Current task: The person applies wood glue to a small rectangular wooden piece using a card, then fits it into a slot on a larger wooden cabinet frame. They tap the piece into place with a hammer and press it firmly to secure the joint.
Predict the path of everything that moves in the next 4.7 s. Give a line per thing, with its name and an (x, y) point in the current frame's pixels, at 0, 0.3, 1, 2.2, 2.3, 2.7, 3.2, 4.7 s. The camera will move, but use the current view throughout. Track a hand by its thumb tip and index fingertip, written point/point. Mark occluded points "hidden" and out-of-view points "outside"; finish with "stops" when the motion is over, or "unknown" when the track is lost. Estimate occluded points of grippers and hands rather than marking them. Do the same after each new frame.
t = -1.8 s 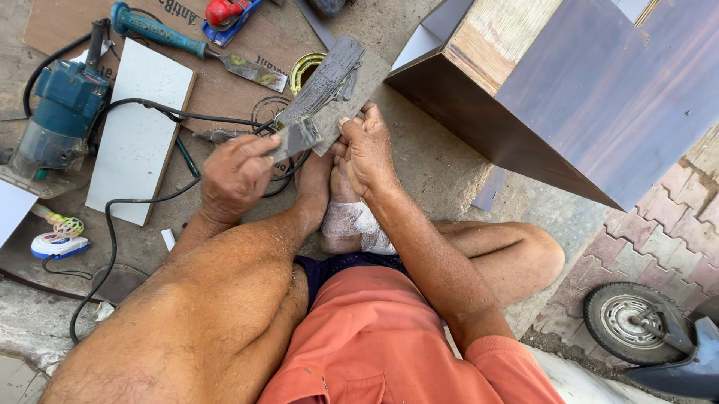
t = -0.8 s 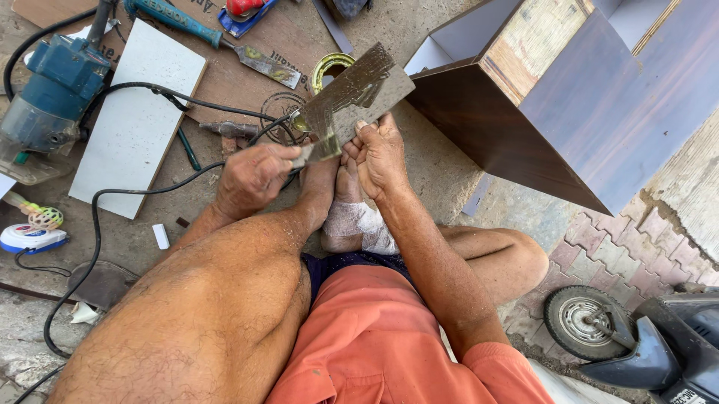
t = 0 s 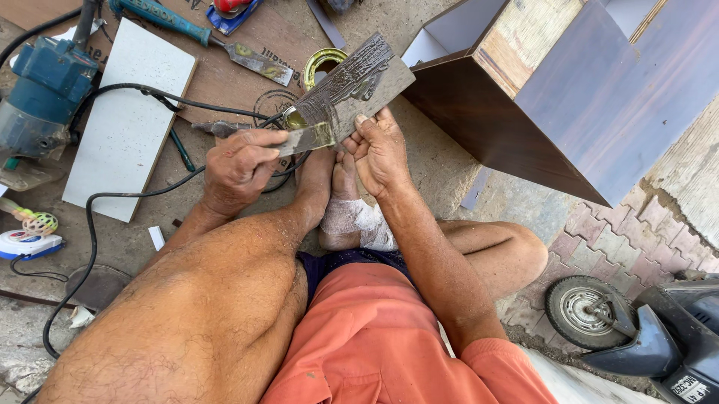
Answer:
small rectangular brown laminate piece: (355, 89) (358, 87) (323, 47) (331, 78) (330, 74) (328, 67) (345, 83) (342, 94)
white glue spreader card: (301, 140) (303, 164) (278, 87) (263, 75) (261, 83) (310, 109) (274, 77) (289, 95)
left hand: (281, 156)/(272, 155) (282, 175)/(273, 171) (272, 105)/(261, 105) (257, 96)/(245, 93) (253, 99)/(246, 101) (303, 124)/(282, 128) (274, 95)/(259, 102) (286, 111)/(277, 83)
right hand: (361, 119)/(361, 99) (366, 115)/(364, 96) (317, 84)/(319, 62) (339, 134)/(320, 122) (341, 131)/(322, 119) (328, 138)/(306, 130) (342, 142)/(324, 114) (351, 149)/(341, 128)

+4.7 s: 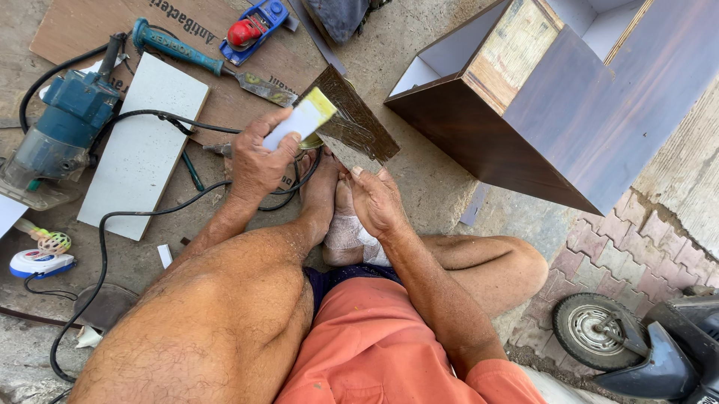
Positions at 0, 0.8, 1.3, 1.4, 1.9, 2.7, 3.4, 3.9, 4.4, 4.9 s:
small rectangular brown laminate piece: (348, 119) (351, 117) (350, 112) (349, 113) (347, 121) (350, 150) (356, 181) (354, 182) (371, 154) (366, 155)
white glue spreader card: (300, 120) (311, 145) (302, 130) (294, 121) (295, 123) (301, 123) (323, 146) (329, 161) (369, 142) (347, 174)
left hand: (296, 134)/(288, 109) (303, 158)/(300, 135) (295, 144)/(289, 126) (288, 137)/(281, 119) (290, 137)/(282, 115) (293, 137)/(291, 113) (313, 156)/(318, 132) (320, 168)/(322, 146) (339, 157)/(362, 152) (327, 196)/(345, 188)
right hand: (357, 169)/(347, 150) (365, 162)/(352, 146) (364, 161)/(349, 149) (361, 161)/(345, 148) (361, 168)/(346, 152) (423, 181)/(355, 153) (397, 146)/(342, 142) (393, 147)/(338, 142) (412, 131)/(380, 98) (410, 135)/(383, 105)

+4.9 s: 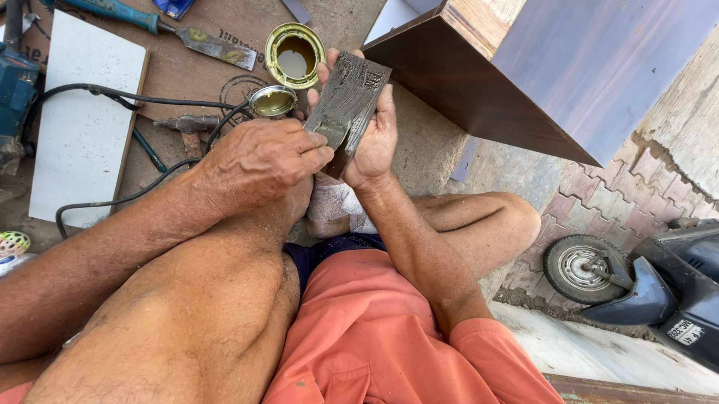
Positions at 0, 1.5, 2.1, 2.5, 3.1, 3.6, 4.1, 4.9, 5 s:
small rectangular brown laminate piece: (346, 112) (342, 120) (350, 127) (358, 122) (354, 124) (343, 123) (350, 112) (354, 121) (355, 121)
white glue spreader card: (326, 137) (346, 162) (292, 175) (310, 185) (311, 176) (337, 88) (339, 130) (322, 143) (317, 157)
left hand: (306, 164)/(324, 153) (309, 180)/(335, 175) (257, 177)/(279, 180) (277, 194)/(299, 193) (287, 183)/(300, 185) (311, 120)/(333, 96) (318, 157)/(342, 144) (306, 158)/(314, 152) (294, 167)/(310, 166)
right hand: (393, 84)/(359, 50) (380, 75)/(335, 55) (385, 82)/(342, 64) (396, 76)/(354, 57) (392, 79)/(355, 53) (384, 83)/(343, 53) (392, 84)/(356, 54) (394, 85)/(360, 56) (395, 86)/(362, 60)

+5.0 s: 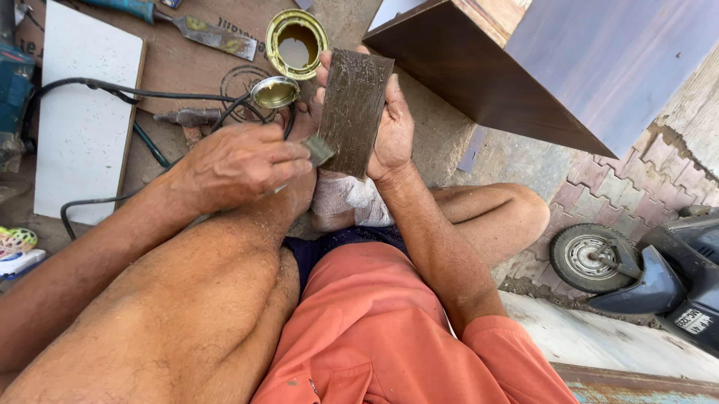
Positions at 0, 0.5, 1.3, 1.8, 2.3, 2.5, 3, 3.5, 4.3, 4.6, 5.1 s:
small rectangular brown laminate piece: (353, 112) (347, 113) (340, 113) (351, 98) (360, 101) (355, 106) (374, 114) (389, 132) (391, 151) (403, 157) (397, 159)
white glue spreader card: (312, 151) (328, 146) (329, 111) (309, 168) (302, 163) (279, 134) (270, 131) (196, 22) outside outside outside
left hand: (288, 162)/(305, 161) (299, 166)/(314, 160) (310, 132)/(324, 113) (285, 183)/(296, 175) (290, 167)/(304, 164) (278, 141)/(286, 128) (260, 138)/(259, 131) (174, 26)/(163, 11) outside (264, 70)/(235, 19) (240, 101)/(232, 77)
right hand: (394, 75)/(358, 48) (388, 68)/(346, 43) (380, 69)/(345, 36) (404, 69)/(378, 29) (408, 69)/(383, 32) (403, 71)/(370, 35) (415, 83)/(394, 53) (432, 104)/(404, 78) (430, 121)/(401, 100) (441, 126)/(413, 106) (434, 129)/(405, 110)

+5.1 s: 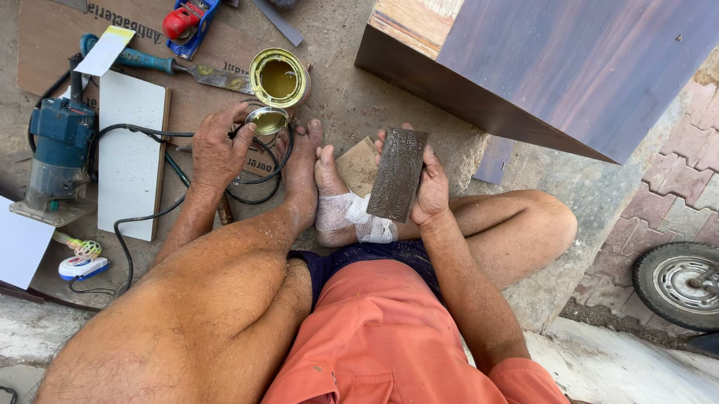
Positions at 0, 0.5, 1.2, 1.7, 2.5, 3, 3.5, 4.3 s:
small rectangular brown laminate piece: (397, 174) (391, 172) (388, 176) (388, 182) (370, 154) (369, 154) (337, 155) (293, 145)
round metal glue can lid: (266, 120) (254, 104) (282, 80) (274, 76) (284, 73) (268, 67) stops
left hand: (250, 129)/(243, 109) (228, 85)/(235, 87) (296, 104)/(285, 56) (292, 89)/(267, 57) (318, 102)/(292, 39) (323, 133)/(335, 112) (308, 169)/(333, 180) (211, 155)/(286, 123)
right hand: (431, 141)/(403, 125) (425, 139)/(396, 121) (418, 139)/(389, 122) (418, 146)/(391, 130) (397, 107)/(365, 95) (400, 131)/(365, 94) (376, 109)/(331, 66) (353, 160)/(387, 77)

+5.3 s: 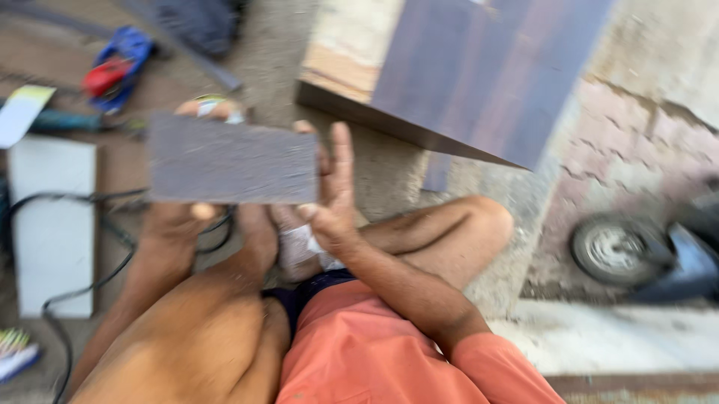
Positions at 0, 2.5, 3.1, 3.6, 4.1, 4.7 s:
small rectangular brown laminate piece: (231, 160) (199, 169) (194, 157) (202, 175) (206, 180) (210, 186)
laminated wooden cabinet frame: (461, 67) (451, 44) (459, 52) (469, 37) (471, 31) (470, 18)
left hand: (208, 217)/(202, 116) (130, 132)/(145, 103) (135, 125)/(139, 96) (142, 146)/(132, 110) (163, 170)/(147, 133) (170, 181)/(142, 144)
right hand: (302, 210)/(338, 128) outside outside outside outside outside

